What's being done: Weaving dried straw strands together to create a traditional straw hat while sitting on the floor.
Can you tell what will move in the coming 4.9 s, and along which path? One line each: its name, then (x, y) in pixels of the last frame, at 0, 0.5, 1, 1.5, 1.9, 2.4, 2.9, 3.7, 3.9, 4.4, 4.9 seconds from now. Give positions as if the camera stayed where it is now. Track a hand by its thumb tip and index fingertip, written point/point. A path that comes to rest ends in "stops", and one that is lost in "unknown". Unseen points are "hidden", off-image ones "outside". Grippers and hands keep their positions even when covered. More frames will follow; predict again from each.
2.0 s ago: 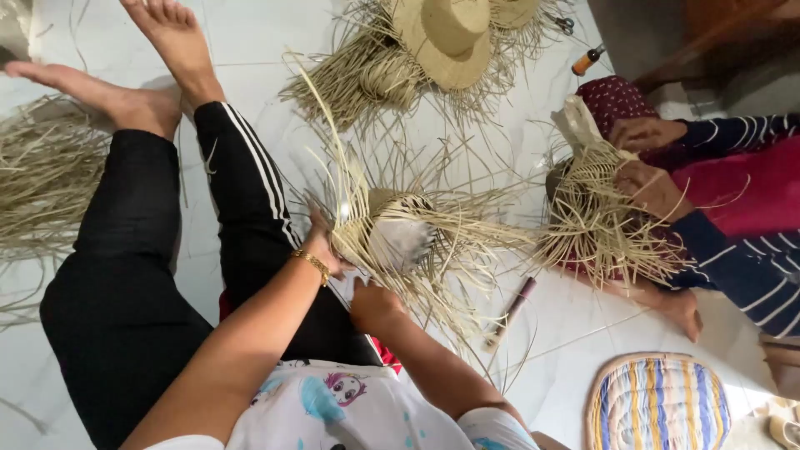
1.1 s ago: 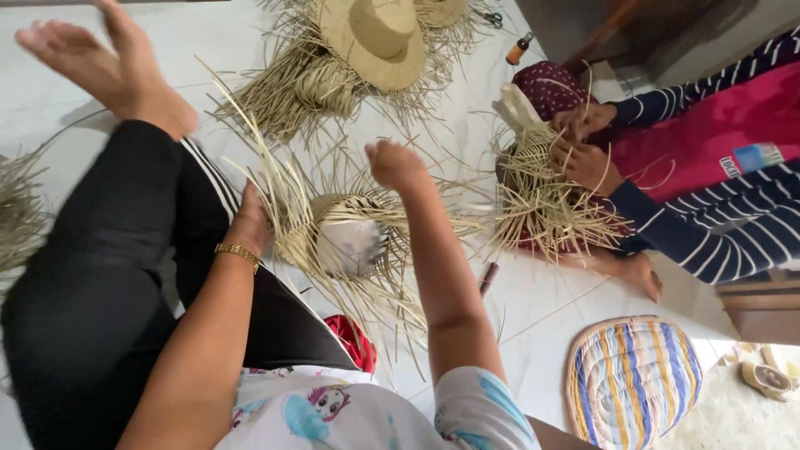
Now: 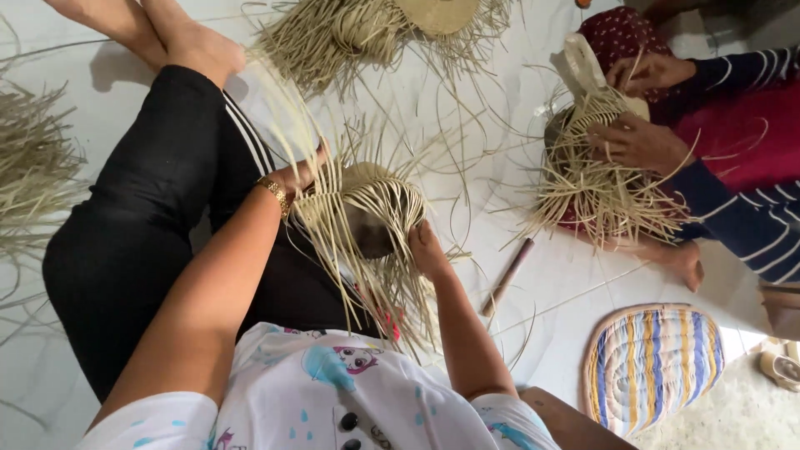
partly woven straw hat on a round form: (362, 212) (369, 220) (379, 220) (381, 214) (374, 214) (382, 218) (379, 227) (378, 222) stops
left hand: (324, 155)/(332, 143) (316, 158)/(331, 176) (299, 144)/(299, 151) (346, 186)/(318, 180) (314, 165)/(300, 184) (330, 232)/(321, 233) (258, 202)/(260, 198) (317, 206)/(315, 204) (321, 207)/(316, 208) (328, 210)/(323, 214) (324, 205)/(322, 207)
right hand: (409, 228)/(409, 231) (413, 241)/(412, 244) (509, 222)/(510, 217) (318, 243)/(305, 239) (368, 216)/(371, 200) (329, 227)/(319, 194) (354, 210)/(357, 209) (350, 203)/(359, 207) (334, 204)/(337, 202) (343, 222)/(327, 220) (355, 219)/(371, 195)

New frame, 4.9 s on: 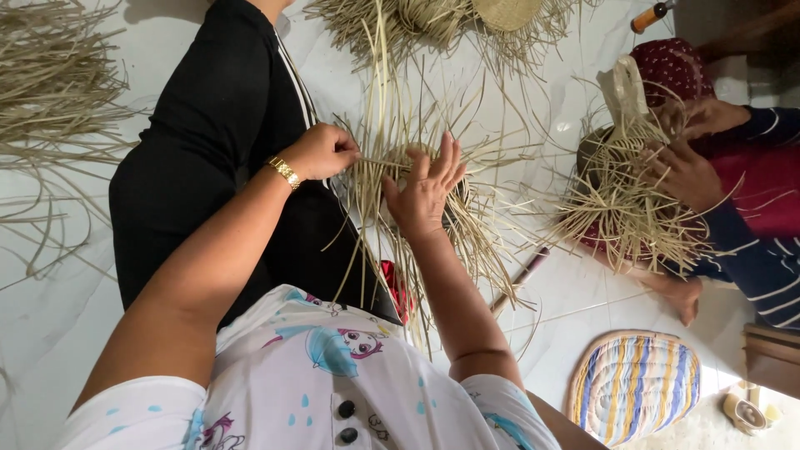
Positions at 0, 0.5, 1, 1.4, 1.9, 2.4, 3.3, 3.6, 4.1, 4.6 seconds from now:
left hand: (357, 158)/(354, 160) (350, 155)/(350, 158) (362, 164)/(361, 161) (360, 158)/(363, 157) (366, 161)/(361, 162) (368, 159)/(361, 161) (376, 163)/(367, 162) stops
right hand: (385, 178)/(408, 156) (359, 167)/(368, 150) (380, 147)/(373, 144) (372, 154)/(380, 159) (379, 162)/(387, 159) (379, 175)/(378, 169) (384, 155)/(384, 154) (385, 165)/(381, 167) (390, 170)/(385, 168) (396, 158)/(389, 152)

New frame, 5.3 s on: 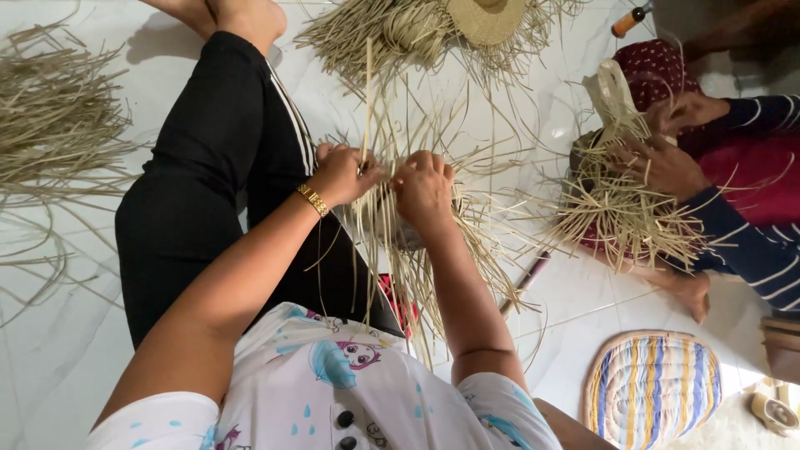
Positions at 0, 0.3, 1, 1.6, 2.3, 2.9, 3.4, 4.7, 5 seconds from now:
partly woven straw hat on a round form: (405, 202) (409, 202) (409, 205) (409, 206) (438, 205) stops
single dried straw strand: hidden hidden hidden hidden (365, 213) (441, 239) (403, 272) (406, 269) (386, 258)
left hand: (376, 171)/(368, 174) (387, 179)/(364, 181) (376, 173)/(356, 178) (383, 156)/(357, 175) (361, 206)/(354, 230) (402, 284)/(376, 309) (395, 282)/(380, 294) (400, 281)/(367, 295) (359, 250)/(336, 270)
right hand: (396, 184)/(400, 184) (378, 207)/(387, 219) (401, 326)/(402, 329) (444, 274)/(436, 281) (378, 210)/(367, 210) (521, 173)/(514, 167) (423, 253)/(413, 252) (420, 263)/(410, 255) (421, 264)/(414, 257)

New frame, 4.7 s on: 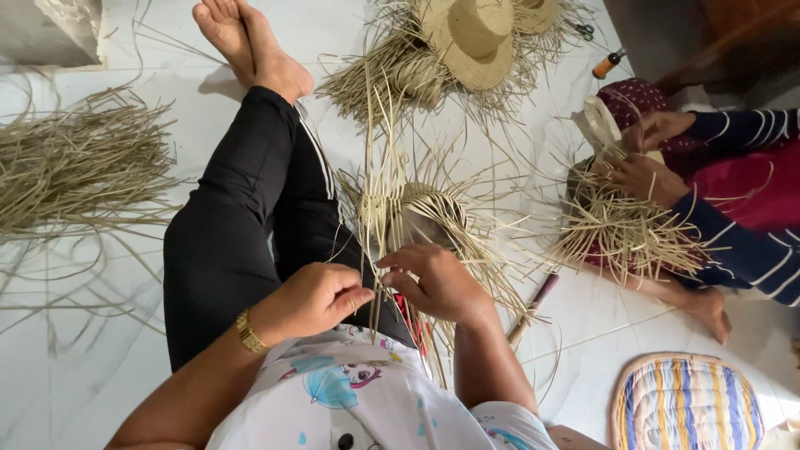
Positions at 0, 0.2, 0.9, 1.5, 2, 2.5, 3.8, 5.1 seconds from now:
partly woven straw hat on a round form: (416, 219) (416, 219) (416, 219) (405, 218) (386, 210) (377, 215) (387, 221) (388, 225)
single dried straw strand: (376, 280) (358, 270) (366, 193) (376, 204) hidden hidden hidden hidden
left hand: (371, 291)/(341, 306) (333, 263)/(312, 282) (334, 188)/(327, 176) unknown
right hand: (388, 273)/(381, 267) (390, 275)/(385, 269) (394, 198)/(401, 200) (387, 206)/(396, 209) (406, 204)/(412, 208) (412, 198)/(409, 197) (359, 207)/(355, 207) (369, 199)/(366, 198)

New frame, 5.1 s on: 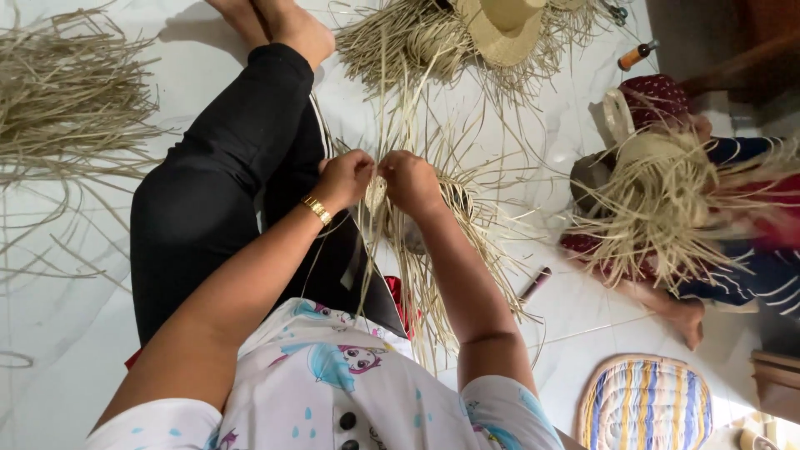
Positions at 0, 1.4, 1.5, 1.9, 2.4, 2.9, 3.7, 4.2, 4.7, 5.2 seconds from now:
left hand: (373, 170)/(372, 165) (398, 165)/(374, 164) (411, 162)/(380, 167) (417, 180)/(378, 169) (390, 178)/(374, 173) (404, 187)/(382, 153) (392, 193)/(373, 165) (359, 175)/(343, 162) (347, 172)/(347, 172) (353, 171)/(351, 173)
right hand: (387, 171)/(384, 169) (408, 224)/(398, 225) (420, 194)/(420, 189) (416, 194)/(418, 197) (487, 106)/(480, 98) (396, 181)/(400, 174) (336, 221)/(337, 219) (315, 235)/(292, 227) (401, 158)/(390, 151) (369, 173)/(367, 179)

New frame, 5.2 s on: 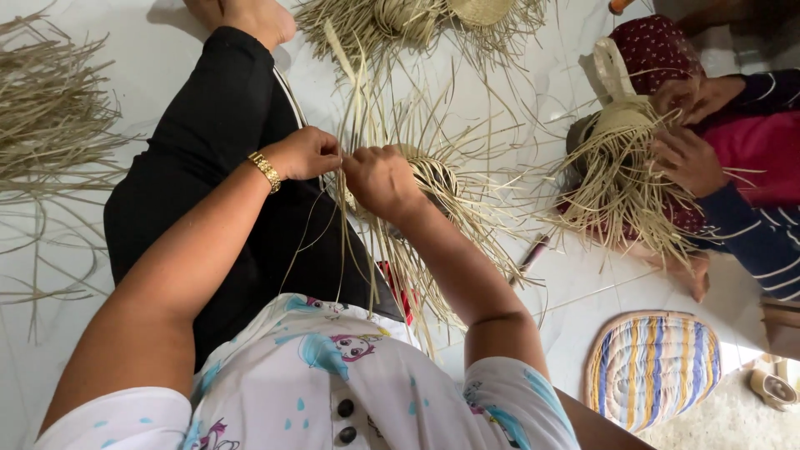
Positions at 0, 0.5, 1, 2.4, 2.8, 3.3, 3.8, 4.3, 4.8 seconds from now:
left hand: (338, 165)/(336, 167) (343, 160)/(336, 163) (338, 164)/(331, 162) (352, 163)/(349, 166) (352, 167)/(353, 169) (355, 163)/(349, 165) stops
right hand: (353, 164)/(351, 171) (360, 180)/(345, 159) (354, 171)/(351, 166) (349, 188)/(350, 178) (356, 173)/(359, 171) (352, 166)/(357, 151) (365, 156)/(382, 168) (364, 152)/(361, 156) (369, 166)/(380, 163)

